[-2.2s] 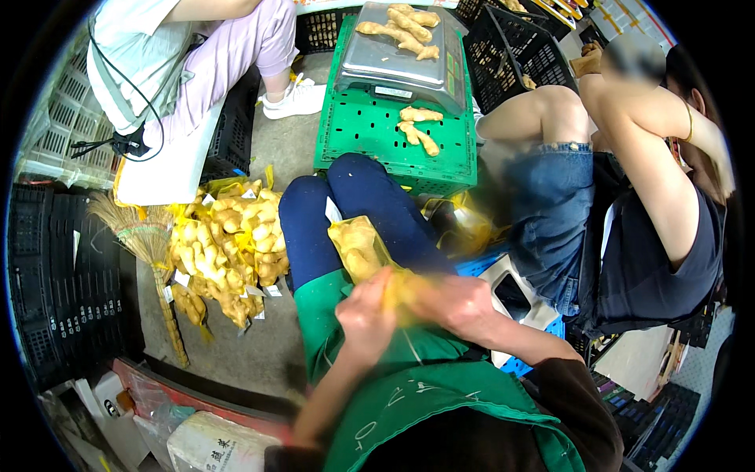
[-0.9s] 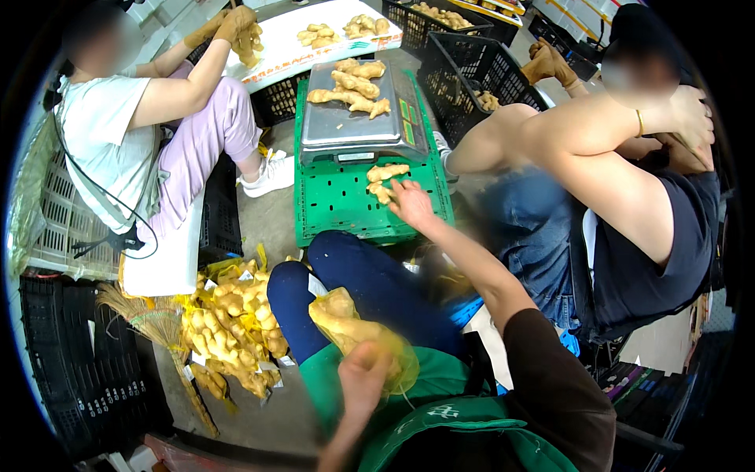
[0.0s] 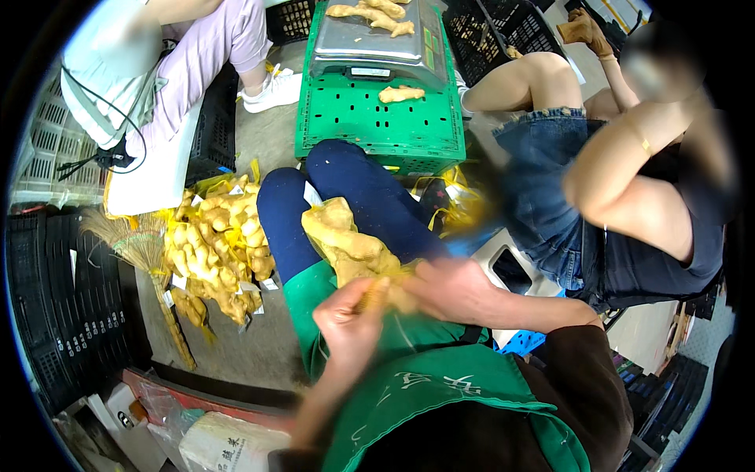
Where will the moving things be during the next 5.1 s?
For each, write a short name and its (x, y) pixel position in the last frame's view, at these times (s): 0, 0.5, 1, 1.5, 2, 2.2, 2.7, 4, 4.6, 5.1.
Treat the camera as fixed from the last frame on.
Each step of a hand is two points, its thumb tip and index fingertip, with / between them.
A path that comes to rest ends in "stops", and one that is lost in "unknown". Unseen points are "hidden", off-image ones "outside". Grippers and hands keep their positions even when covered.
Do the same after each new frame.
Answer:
yellow mesh bag of ginger: (352, 250) (350, 251) (352, 253) (345, 252) (348, 251) (350, 251) (350, 251) (345, 266) (344, 265) (352, 280)
branched ginger piece: (399, 289) (371, 277) (365, 279) (361, 275) hidden hidden hidden hidden hidden hidden
small elongated ginger piece: (401, 93) (401, 93) (401, 93) (401, 93) (401, 93) (399, 100) (437, 188) (377, 304) hidden hidden
left hand: (383, 284)/(385, 286) (407, 308)/(405, 298) (419, 307)/(416, 294) (402, 301)/(405, 291) (392, 299)/(396, 289) (384, 299)/(388, 287) (383, 288)/(389, 276) (378, 323)/(372, 316) (391, 327)/(383, 321) (376, 341)/(367, 332)
right hand: (419, 301)/(410, 279) (390, 310)/(382, 271) (387, 296)/(392, 295) (379, 289)/(404, 283) (406, 116)/(401, 97) (400, 111)/(394, 95) (449, 202)/(456, 168) (400, 309)/(387, 303) (408, 299)/(379, 292) (420, 341)/(423, 333)

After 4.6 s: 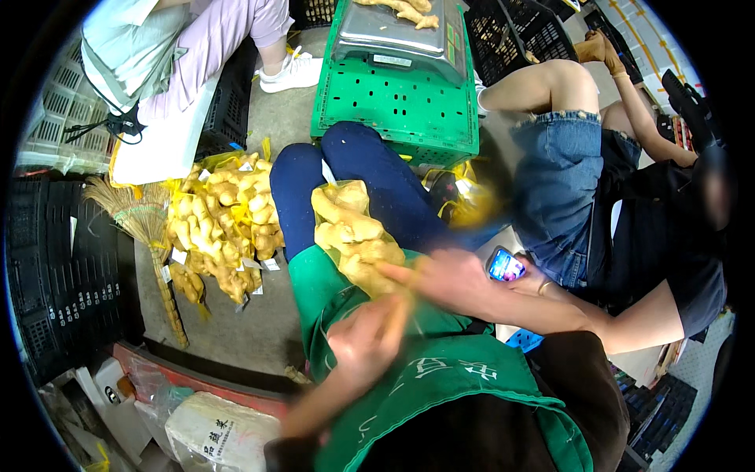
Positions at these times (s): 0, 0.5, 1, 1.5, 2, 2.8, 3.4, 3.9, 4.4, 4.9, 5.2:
yellow mesh bag of ginger: (357, 241) (370, 251) (359, 242) (365, 228) (360, 224) (387, 235) (366, 226) (366, 222) (363, 229) stops
left hand: (401, 307)/(394, 299) (388, 318)/(381, 306) (320, 233)/(313, 212) (362, 211)/(324, 105) (350, 190)/(360, 186) (371, 217)/(372, 209) (357, 228)/(360, 218) (339, 230)/(356, 210) (354, 217)/(357, 203) (347, 217)/(361, 198) (343, 226)/(349, 208)
right hand: (417, 283)/(390, 272) (435, 319)/(438, 311) (375, 210)/(376, 190) (334, 209)/(327, 187) (390, 118)/(376, 90) (370, 209)/(380, 218) (356, 254)/(361, 265) (341, 269)/(344, 262) (374, 215)/(377, 214) (355, 210)/(349, 183) (349, 232)/(343, 191)

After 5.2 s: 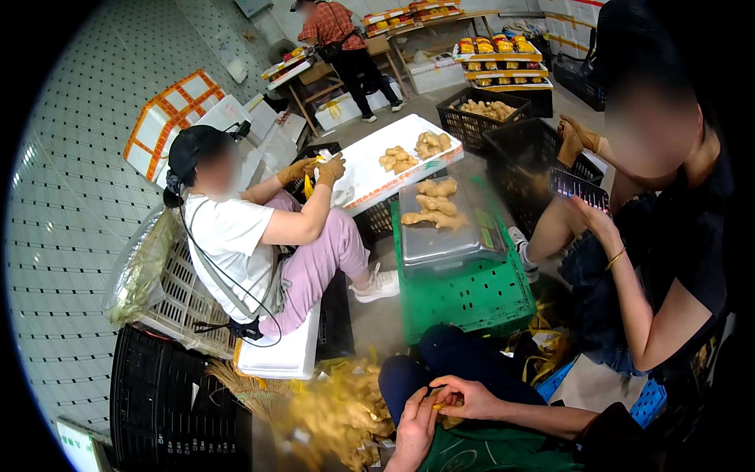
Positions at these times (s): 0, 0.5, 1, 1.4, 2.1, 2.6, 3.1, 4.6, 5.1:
yellow mesh bag of ginger: (447, 407) (448, 412) (448, 407) (454, 405) (453, 405) (497, 412) hidden hidden hidden
left hand: (435, 408)/(436, 396) (438, 411)/(437, 408) (434, 406)/(439, 399) (446, 400)/(446, 391) (450, 408)/(450, 402) (464, 404)/(466, 394) (521, 405)/(530, 401) (572, 459)/(568, 440) (492, 402)/(505, 386)
right hand: (441, 411)/(432, 385) (443, 411)/(435, 392) (454, 407)/(443, 403) (451, 387)/(449, 384) (443, 388)/(439, 389) (417, 458)/(419, 452) unknown

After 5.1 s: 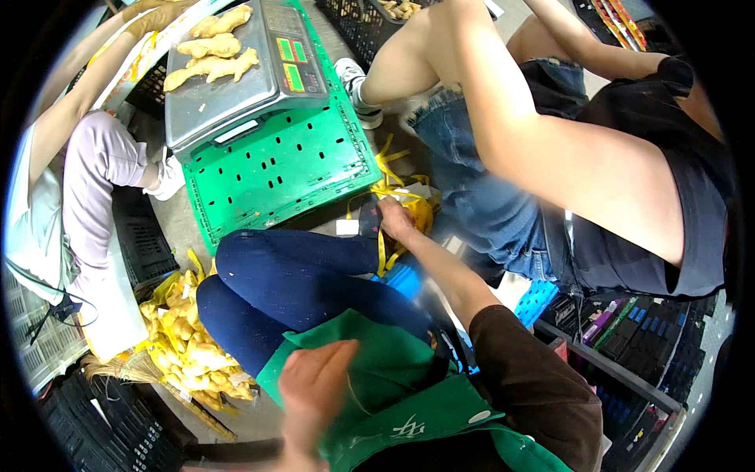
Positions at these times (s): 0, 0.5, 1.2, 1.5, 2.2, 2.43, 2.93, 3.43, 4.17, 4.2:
empty yellow mesh bag with white tag: hidden (378, 206) (293, 225) (263, 277) (229, 268) (219, 281) (225, 296) (238, 295) (234, 307) (239, 311)
left hand: (340, 366)/(352, 346) (336, 335)/(340, 314) (251, 266)/(257, 281) (258, 300)/(248, 295) (241, 298)/(227, 273) (237, 301)/(240, 288) (208, 310)/(222, 310) (211, 307)/(225, 307) (194, 318)/(203, 327) (203, 319)/(211, 328)
right hand: (386, 214)/(380, 202) (377, 199)/(375, 192) (407, 228)/(405, 220) (313, 269)/(295, 211) (208, 254)/(197, 255) (203, 282)/(197, 269) (213, 275)/(231, 285) (235, 248)/(234, 260) (249, 290)/(251, 279) (244, 285)/(245, 274)

